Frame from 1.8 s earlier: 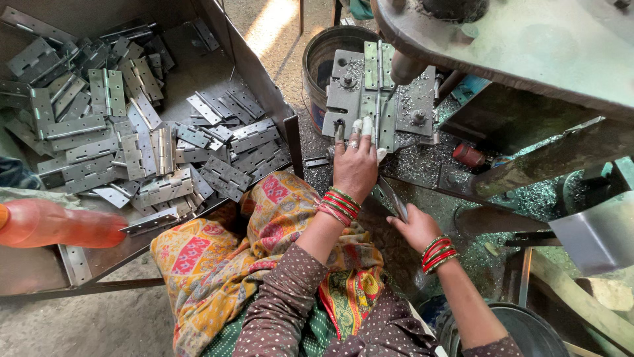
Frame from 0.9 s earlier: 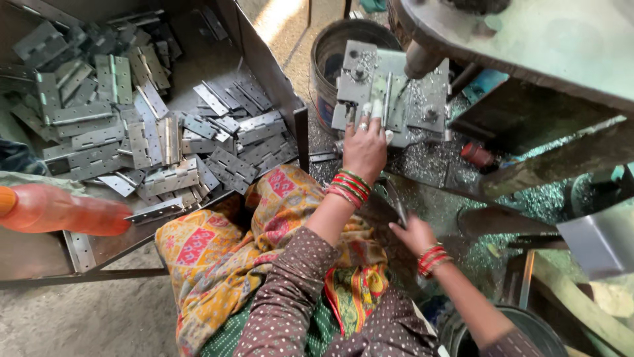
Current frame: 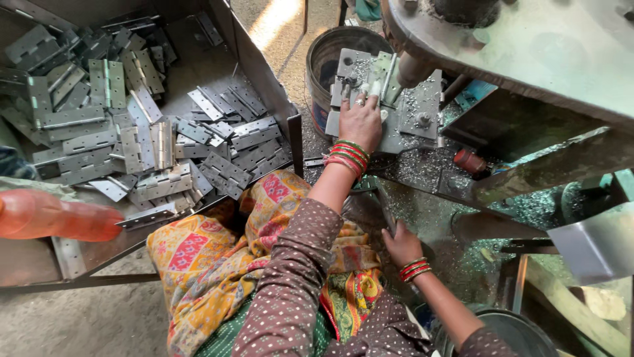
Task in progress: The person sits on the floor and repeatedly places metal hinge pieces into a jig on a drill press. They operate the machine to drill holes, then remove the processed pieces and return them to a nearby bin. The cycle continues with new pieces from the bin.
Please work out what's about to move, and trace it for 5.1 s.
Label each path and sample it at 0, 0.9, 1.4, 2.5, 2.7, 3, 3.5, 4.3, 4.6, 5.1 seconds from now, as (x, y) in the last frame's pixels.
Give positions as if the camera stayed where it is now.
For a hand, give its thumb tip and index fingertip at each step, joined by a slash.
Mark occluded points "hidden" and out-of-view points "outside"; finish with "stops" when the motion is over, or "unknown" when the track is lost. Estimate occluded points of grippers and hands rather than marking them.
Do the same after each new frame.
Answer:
metal drill press lever handle: (384, 206) (392, 199) (391, 200) (390, 206) (389, 209) (390, 204) (394, 205) (401, 198) stops
steel butt hinge: (387, 78) (382, 120) (361, 122) (386, 104) (385, 104) (387, 93) (387, 85) (389, 78) stops
steel butt hinge: (226, 176) (226, 176) (226, 176) (226, 176) (226, 176) (226, 176) (226, 176) (211, 178) (214, 174) (259, 165)
left hand: (375, 114)/(374, 107) (397, 132)/(387, 129) (355, 142)/(341, 120) (383, 125)/(380, 116) (379, 141)/(378, 134) (383, 126)/(382, 122) (380, 126)/(379, 121) (249, 186)/(231, 170) (243, 178)/(235, 169) (237, 169)/(228, 156)
right hand: (383, 228)/(396, 225) (389, 221)/(408, 222) (388, 222)/(408, 224) (388, 228)/(403, 231) (381, 230)/(399, 226) (388, 228)/(406, 230) (391, 229)/(410, 229) (399, 226)/(416, 229) (397, 224)/(415, 227) (394, 223)/(412, 226)

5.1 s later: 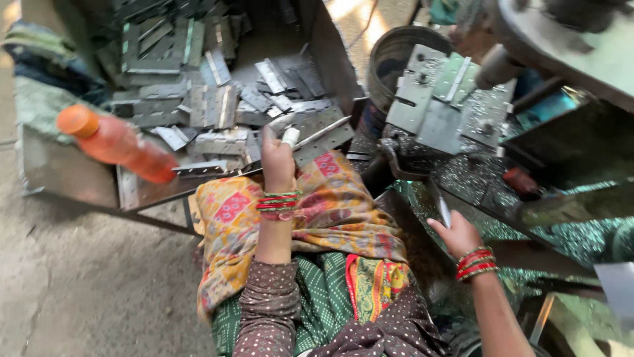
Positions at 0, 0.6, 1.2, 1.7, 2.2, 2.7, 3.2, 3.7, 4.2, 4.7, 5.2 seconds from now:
metal drill press lever handle: (438, 198) (436, 201) (438, 200) (434, 205) (436, 204) (432, 205) (433, 203) (426, 207) (423, 210) (437, 196) (436, 199)
steel butt hinge: (320, 134) (452, 127) (449, 115) (448, 120) (448, 117) (451, 99) (455, 88) (449, 81) (453, 80) (446, 140) (427, 112)
left hand: (293, 136)/(288, 122) (434, 161)/(417, 135) (429, 150)/(425, 137) (431, 154)/(431, 138) (433, 147)/(432, 139) (439, 128)/(438, 117) (433, 125)/(433, 123) (433, 112)/(430, 111) (430, 114)/(428, 116) (436, 160)/(439, 149) (437, 130)/(436, 115)
right hand: (431, 220)/(448, 227) (427, 221)/(448, 225) (430, 222)/(451, 228) (426, 228)/(445, 232) (431, 229)/(450, 231) (427, 226)/(446, 228) (424, 226)/(444, 228) (421, 226)/(440, 229) (415, 229)/(431, 228) (429, 215)/(447, 220) (428, 217)/(446, 222)

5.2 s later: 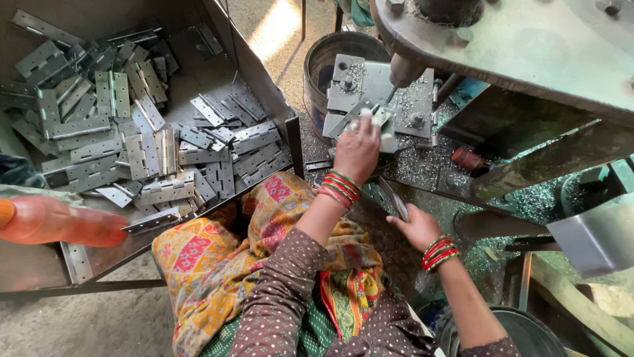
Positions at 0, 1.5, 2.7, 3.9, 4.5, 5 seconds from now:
metal drill press lever handle: (392, 196) (392, 189) (390, 209) (397, 188) stops
steel butt hinge: (361, 118) (377, 103) (383, 79) (376, 76) stops
steel butt hinge: (165, 188) (165, 188) (165, 188) (165, 188) (170, 184) (211, 190)
left hand: (374, 133)/(370, 118) (373, 138)/(369, 131) (380, 123)/(377, 118) (231, 170)/(221, 163) (201, 174)/(179, 178) (220, 200)/(216, 179)

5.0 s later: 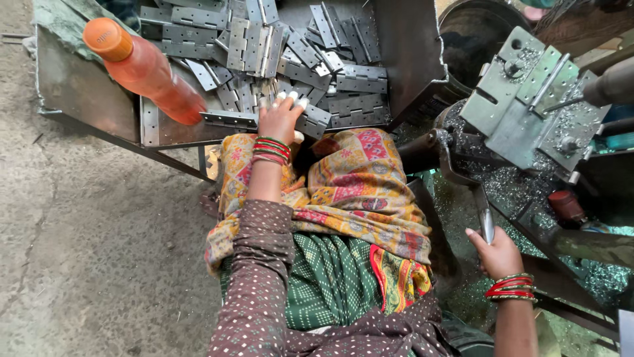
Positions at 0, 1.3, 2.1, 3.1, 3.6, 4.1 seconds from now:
metal drill press lever handle: (481, 205) (467, 206) (452, 210) (466, 204) stops
steel butt hinge: (302, 116) (536, 128) (532, 125) (537, 115) (550, 100) (557, 87)
left hand: (296, 128)/(302, 105) (516, 150)/(509, 102) (504, 141)/(502, 126) (506, 136)/(503, 121) (513, 128)/(510, 121) (509, 122)/(507, 117)
right hand: (468, 231)/(479, 241) (452, 226)/(468, 234) (442, 229)/(456, 235) (449, 228)/(466, 234) (451, 231)/(470, 237) (453, 230)/(472, 236)

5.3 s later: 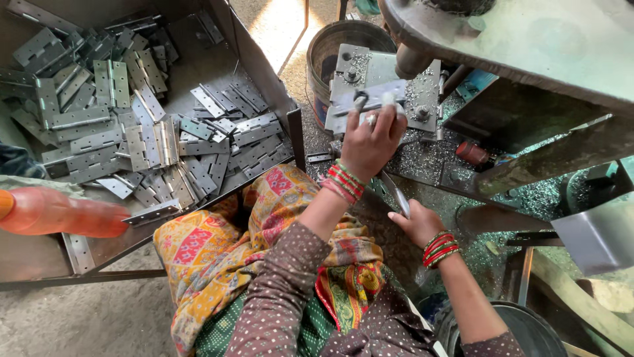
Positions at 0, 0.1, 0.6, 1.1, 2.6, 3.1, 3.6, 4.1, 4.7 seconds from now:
steel butt hinge: (368, 105) (353, 106) (368, 111) (378, 116) (386, 100) (387, 90) (375, 77) stops
left hand: (392, 125)/(389, 120) (382, 130)/(382, 117) (378, 140)/(360, 129) (378, 147)/(374, 137) (380, 134)/(378, 130) (378, 128)/(377, 123) (369, 138)/(368, 130) (200, 167)/(177, 159) (166, 161)/(162, 155)

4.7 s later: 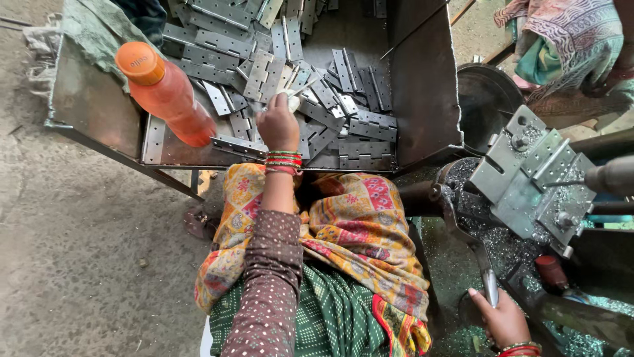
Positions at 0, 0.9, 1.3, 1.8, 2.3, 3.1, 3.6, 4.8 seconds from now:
metal drill press lever handle: (483, 266) (469, 260) (468, 261) (469, 261) (449, 263) (451, 261) (450, 257) (470, 260)
steel butt hinge: (288, 85) (348, 156) (502, 217) (519, 196) (516, 197) (536, 167) (546, 154) (501, 175)
left hand: (284, 108)/(284, 99) (355, 164)/(356, 156) (513, 257)/(515, 248) (501, 219)/(500, 207) (499, 221)/(496, 208) (515, 195)/(509, 187) (520, 181)/(517, 175) (521, 209)/(530, 197)
right hand: (473, 291)/(479, 299) (457, 278)/(469, 287) (456, 278)/(471, 287) (457, 279)/(472, 287) (437, 280)/(453, 284) (438, 279)/(451, 283) (437, 279)/(452, 282) (458, 277)/(471, 287)

